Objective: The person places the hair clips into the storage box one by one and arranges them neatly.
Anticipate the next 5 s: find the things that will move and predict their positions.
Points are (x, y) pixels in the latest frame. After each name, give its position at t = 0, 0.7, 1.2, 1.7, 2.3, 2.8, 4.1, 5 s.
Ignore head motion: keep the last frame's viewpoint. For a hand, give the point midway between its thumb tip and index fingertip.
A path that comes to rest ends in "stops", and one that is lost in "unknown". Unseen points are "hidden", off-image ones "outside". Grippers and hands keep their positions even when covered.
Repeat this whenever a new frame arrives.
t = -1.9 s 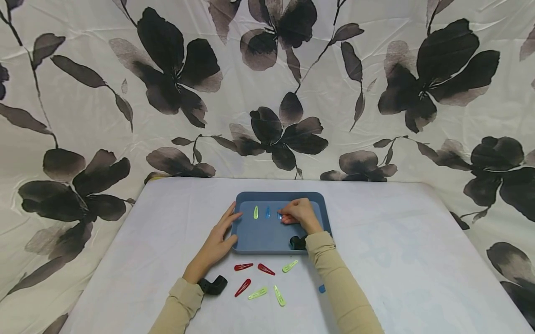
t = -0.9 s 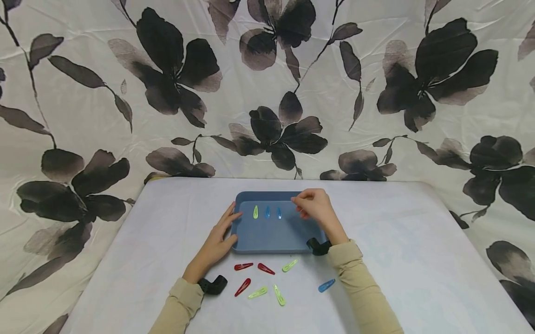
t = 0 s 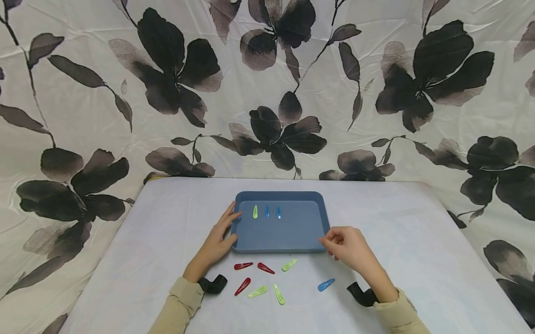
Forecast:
blue hair clip: (326, 285) (326, 285) (327, 292) (326, 281) hidden hidden (303, 231) (309, 198)
right hand: (313, 244) (317, 279) (318, 285) (320, 286) (317, 285) (305, 279) (299, 235) (301, 199)

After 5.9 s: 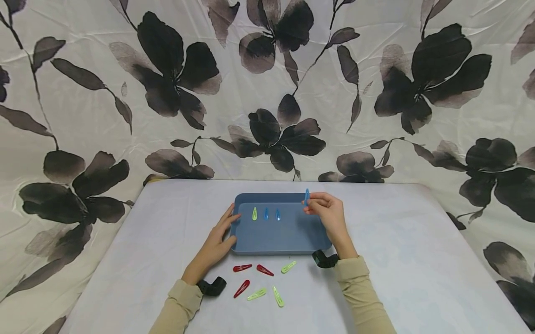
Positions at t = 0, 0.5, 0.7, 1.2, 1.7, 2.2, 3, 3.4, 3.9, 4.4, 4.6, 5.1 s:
blue hair clip: (307, 197) (302, 201) (298, 203) (292, 208) (290, 212) stops
right hand: (300, 198) (295, 201) (291, 203) (286, 206) (283, 210) (280, 213) (284, 215) (287, 210) (282, 208) (268, 227) (264, 240) (267, 280)

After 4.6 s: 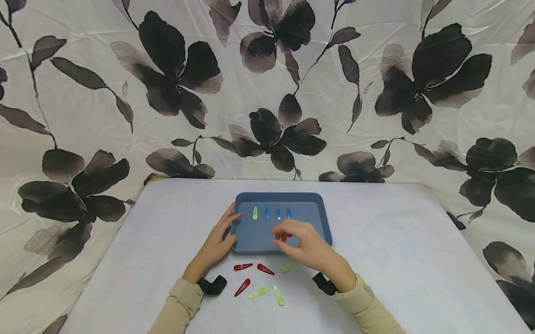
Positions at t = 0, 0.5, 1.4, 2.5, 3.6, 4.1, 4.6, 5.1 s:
lime green hair clip: (278, 296) (278, 296) hidden hidden (278, 251) (288, 221) (303, 201) (310, 192)
right hand: (265, 240) (267, 279) (266, 296) (270, 286) (274, 250) (282, 223) (295, 199) (302, 188)

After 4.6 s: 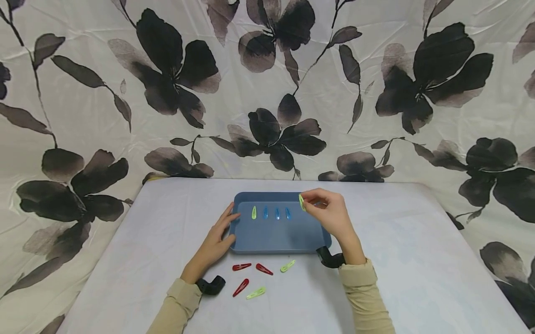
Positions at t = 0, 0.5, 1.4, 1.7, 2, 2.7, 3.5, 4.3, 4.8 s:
lime green hair clip: (302, 202) (309, 194) (302, 203) (300, 209) (300, 213) stops
right hand: (293, 200) (301, 189) (294, 200) (293, 205) (292, 208) (294, 208) (291, 191) (266, 211) (246, 269)

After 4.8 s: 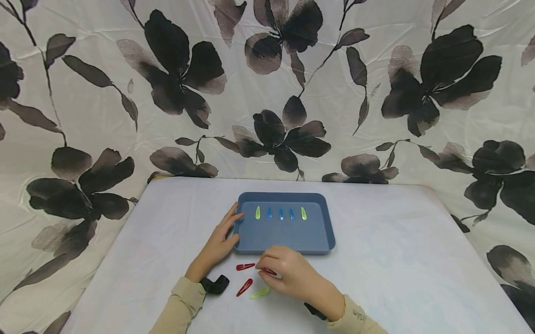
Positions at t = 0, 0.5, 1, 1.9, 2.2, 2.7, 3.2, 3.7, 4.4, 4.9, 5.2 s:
lime green hair clip: (260, 293) (260, 293) (254, 295) hidden hidden (246, 254) (248, 221) (254, 202) (257, 221) (259, 235) (258, 235)
right hand: (251, 270) (256, 290) (256, 293) (255, 285) (253, 282) (249, 260) (245, 228) (247, 206) (252, 216) (253, 231) (253, 233)

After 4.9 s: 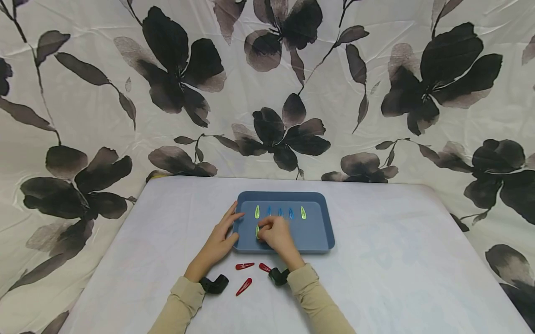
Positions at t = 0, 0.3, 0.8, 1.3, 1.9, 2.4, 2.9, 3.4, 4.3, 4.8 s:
right hand: (252, 229) (252, 230) (249, 229) (248, 229) (242, 226) (233, 254) (238, 287) (239, 292) (238, 293) (235, 289)

